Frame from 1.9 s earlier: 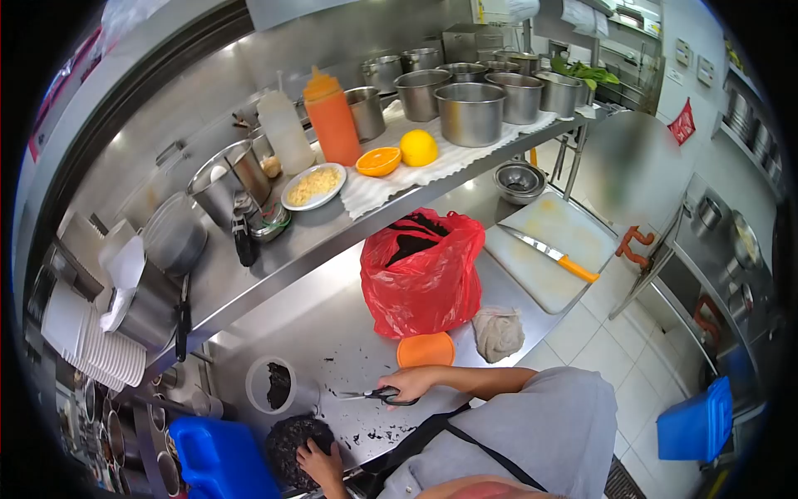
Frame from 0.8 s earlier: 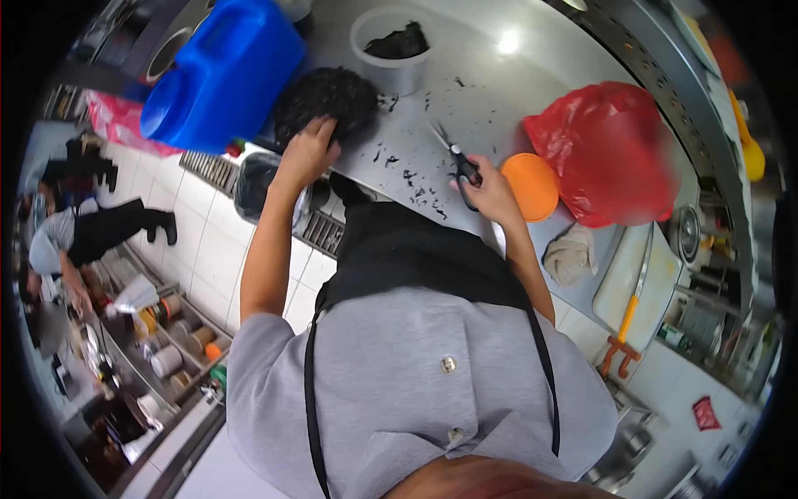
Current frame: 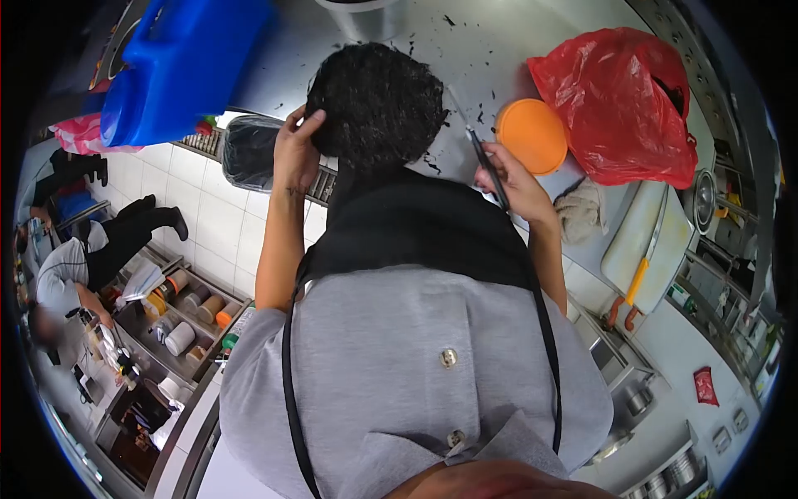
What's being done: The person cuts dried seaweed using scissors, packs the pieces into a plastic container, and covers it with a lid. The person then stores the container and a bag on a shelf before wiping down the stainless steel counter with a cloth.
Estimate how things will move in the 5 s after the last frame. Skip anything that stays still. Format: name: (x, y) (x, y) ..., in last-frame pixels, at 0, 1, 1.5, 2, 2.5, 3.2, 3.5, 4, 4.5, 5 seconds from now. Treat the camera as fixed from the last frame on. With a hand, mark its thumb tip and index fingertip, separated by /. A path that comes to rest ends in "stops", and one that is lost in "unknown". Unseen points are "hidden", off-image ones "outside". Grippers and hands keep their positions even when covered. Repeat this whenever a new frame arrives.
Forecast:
black-handled scissors: (475, 141) (476, 194) (465, 189) (465, 184) (459, 173) (461, 175) (473, 189) (467, 150) (475, 170) (458, 143)
dried seaweed sheet: (375, 107) (422, 102) (418, 108) (426, 115) (418, 108) (413, 96) (393, 83) (411, 99) (399, 90) (417, 96)
left hand: (323, 112)/(320, 104) (395, 125)/(379, 100) (395, 125)/(378, 99) (403, 134)/(389, 106) (399, 132)/(384, 105) (377, 103)/(370, 87) (361, 96)/(346, 80) (355, 104)/(368, 89) (355, 101)/(348, 81) (376, 109)/(368, 89)
right hand: (476, 172)/(477, 149) (479, 237)/(475, 212) (457, 219)/(460, 211) (459, 205)/(458, 202) (452, 192)/(451, 192) (462, 187)/(455, 193) (483, 202)/(476, 211) (480, 183)/(459, 176) (485, 187)/(478, 206) (451, 162)/(463, 177)

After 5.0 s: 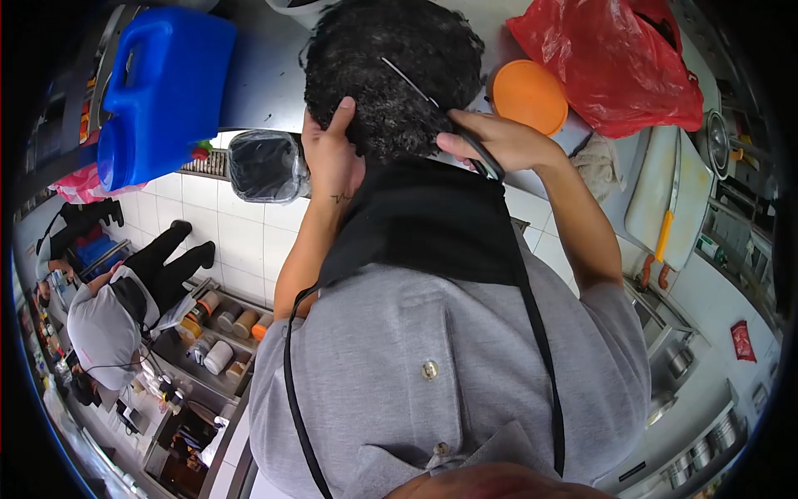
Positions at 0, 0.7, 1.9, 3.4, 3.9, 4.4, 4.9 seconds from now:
black-handled scissors: (443, 115) (436, 100) (429, 82) (382, 63) (422, 113) (422, 129) (396, 119)
dried seaweed sheet: (393, 77) (394, 71) (412, 96) (324, 135) (289, 98) (280, 91) (303, 85)
left hand: (353, 99)/(343, 82) (326, 77)/(334, 69) (359, 42)/(364, 46) (306, 131)/(297, 120) (249, 107)/(245, 94) (240, 94)/(236, 85) (265, 82)/(262, 72)
right hand: (436, 135)/(457, 149) (430, 132)/(445, 133) (421, 111)/(422, 99) (379, 79)/(395, 86) (451, 155)/(427, 129) (446, 166)/(428, 144) (410, 152)/(410, 139)

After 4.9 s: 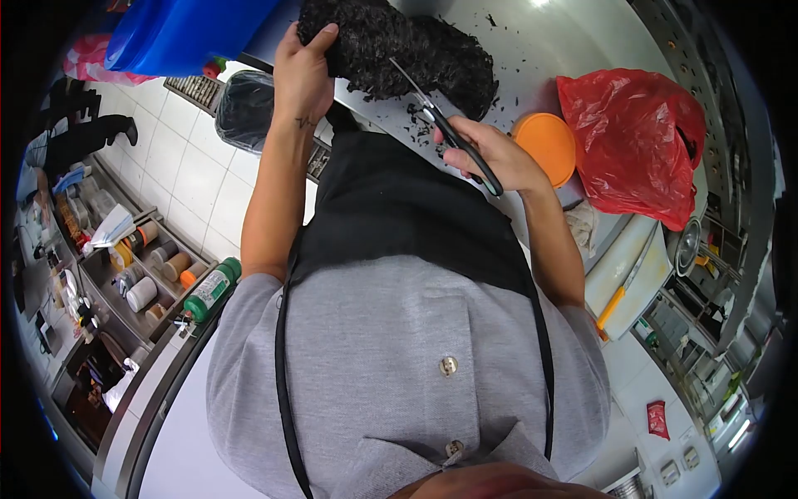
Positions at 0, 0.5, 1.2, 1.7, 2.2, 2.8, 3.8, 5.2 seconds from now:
black-handled scissors: (438, 120) (443, 122) (448, 112) (455, 97) (451, 107) (442, 80) (419, 66) (399, 53)
dried seaweed sheet: (365, 46) (382, 50) (398, 44) (408, 40) (404, 46) (408, 50) (400, 61) (378, 80)
left hand: (332, 24)/(332, 13) (355, 29)/(359, 17) (377, 39)/(376, 36) (393, 45)/(394, 51) (369, 21)/(368, 20) (377, 21)/(382, 21) (373, 30)/(378, 33) (357, 42)/(353, 51)
right hand: (441, 157)/(439, 144) (447, 150)/(441, 144) (444, 138)/(442, 134) (443, 115)/(448, 119) (437, 131)/(449, 127) (441, 101)/(438, 110) (417, 85)/(426, 99) (410, 68)/(405, 69)

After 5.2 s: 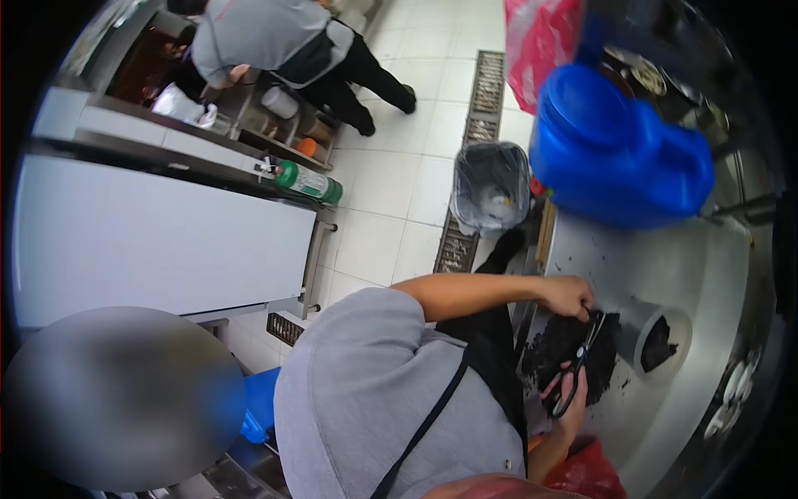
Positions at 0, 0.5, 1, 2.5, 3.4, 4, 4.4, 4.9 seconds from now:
black-handled scissors: (581, 353) (565, 400) (550, 385) (525, 389) (626, 409) (623, 390) (629, 375) (632, 371)
dried seaweed sheet: (557, 346) (572, 350) (578, 348) (563, 297) (661, 351) (659, 324) (656, 321) (657, 313)
left hand: (584, 318)/(576, 313) (586, 323)/(599, 304) (597, 330)/(602, 314) (542, 307)/(545, 277) (655, 335)/(670, 309) (656, 305)/(663, 277) (651, 306)/(658, 283) (647, 302)/(647, 292)
right hand: (571, 369)/(569, 359) (545, 409)/(546, 403) (523, 396)/(542, 396) (506, 407)/(519, 398) (605, 424)/(608, 403) (607, 402)/(602, 390) (611, 383)/(608, 376) (615, 381)/(610, 368)

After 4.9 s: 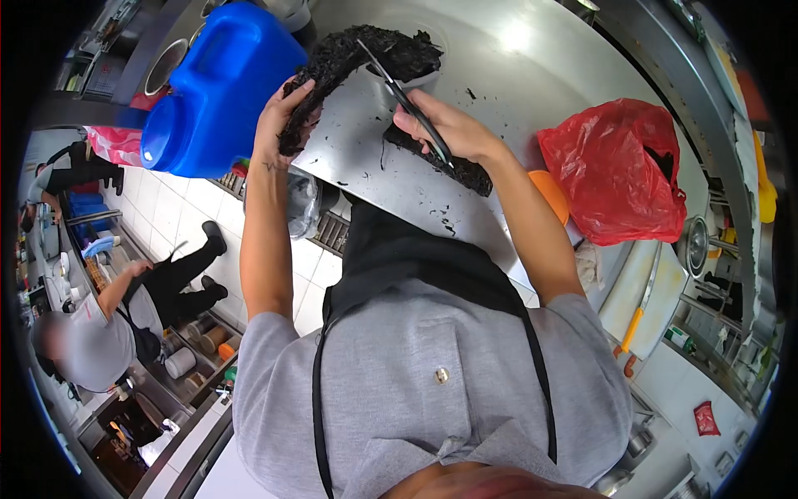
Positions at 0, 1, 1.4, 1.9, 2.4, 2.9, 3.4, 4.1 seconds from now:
black-handled scissors: (398, 94) (389, 78) (401, 113) (426, 114) (420, 97) (411, 82) (409, 84) (456, 134)
dried seaweed sheet: (334, 66) (325, 63) (339, 62) (380, 85) (371, 76) (353, 68) (350, 87) (376, 68)
left hand: (312, 82)/(312, 80) (298, 70)/(307, 68) (322, 61)/(328, 57) (373, 60)/(379, 59) (369, 59)/(376, 61) (352, 55)/(357, 60) (334, 71)/(335, 72) (363, 39)/(358, 42)
right hand: (393, 118)/(402, 120) (376, 102)/(396, 110) (401, 141)/(399, 137) (413, 125)/(415, 118) (409, 117)/(416, 116) (401, 98)/(407, 109) (408, 104)/(405, 113) (460, 168)/(456, 163)

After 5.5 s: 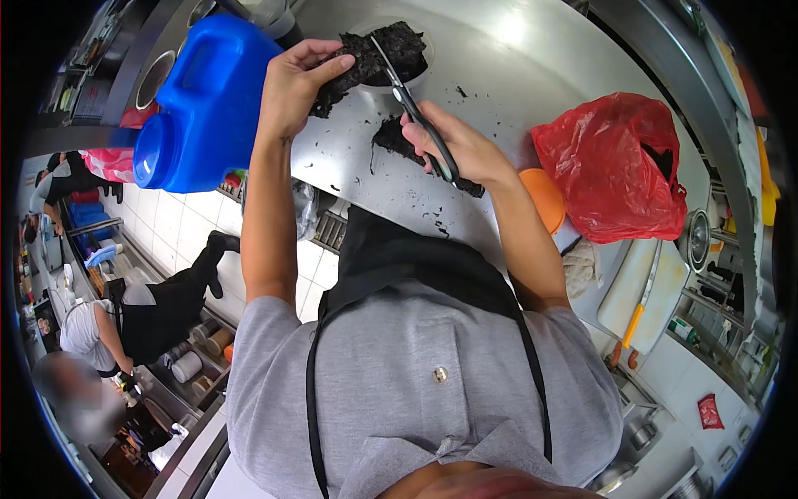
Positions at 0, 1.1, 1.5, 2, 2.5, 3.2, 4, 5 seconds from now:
black-handled scissors: (404, 97) (398, 99) (391, 105) (390, 105) (415, 116) (519, 163) (487, 229) (466, 240)
dried seaweed sheet: (352, 66) (335, 62) (350, 68) (348, 77) (353, 45) hidden hidden hidden
half-round piece of dried seaweed: (418, 147) (418, 147) (418, 147) (418, 147) (418, 147) (418, 147) (415, 164) (433, 159)
left hand: (349, 59)/(344, 49) (318, 67)/(310, 57) (347, 65)/(342, 52) (348, 71)/(344, 57) (355, 46)/(354, 28) (418, 59)/(420, 43) (416, 184)/(395, 156) (440, 200)/(431, 199)
right hand: (400, 132)/(407, 128) (395, 128)/(400, 132) (386, 138)/(395, 133) (389, 131)/(390, 137) (416, 152)/(414, 146) (512, 195)/(505, 187) (480, 259)/(488, 248) (464, 259)/(462, 257)

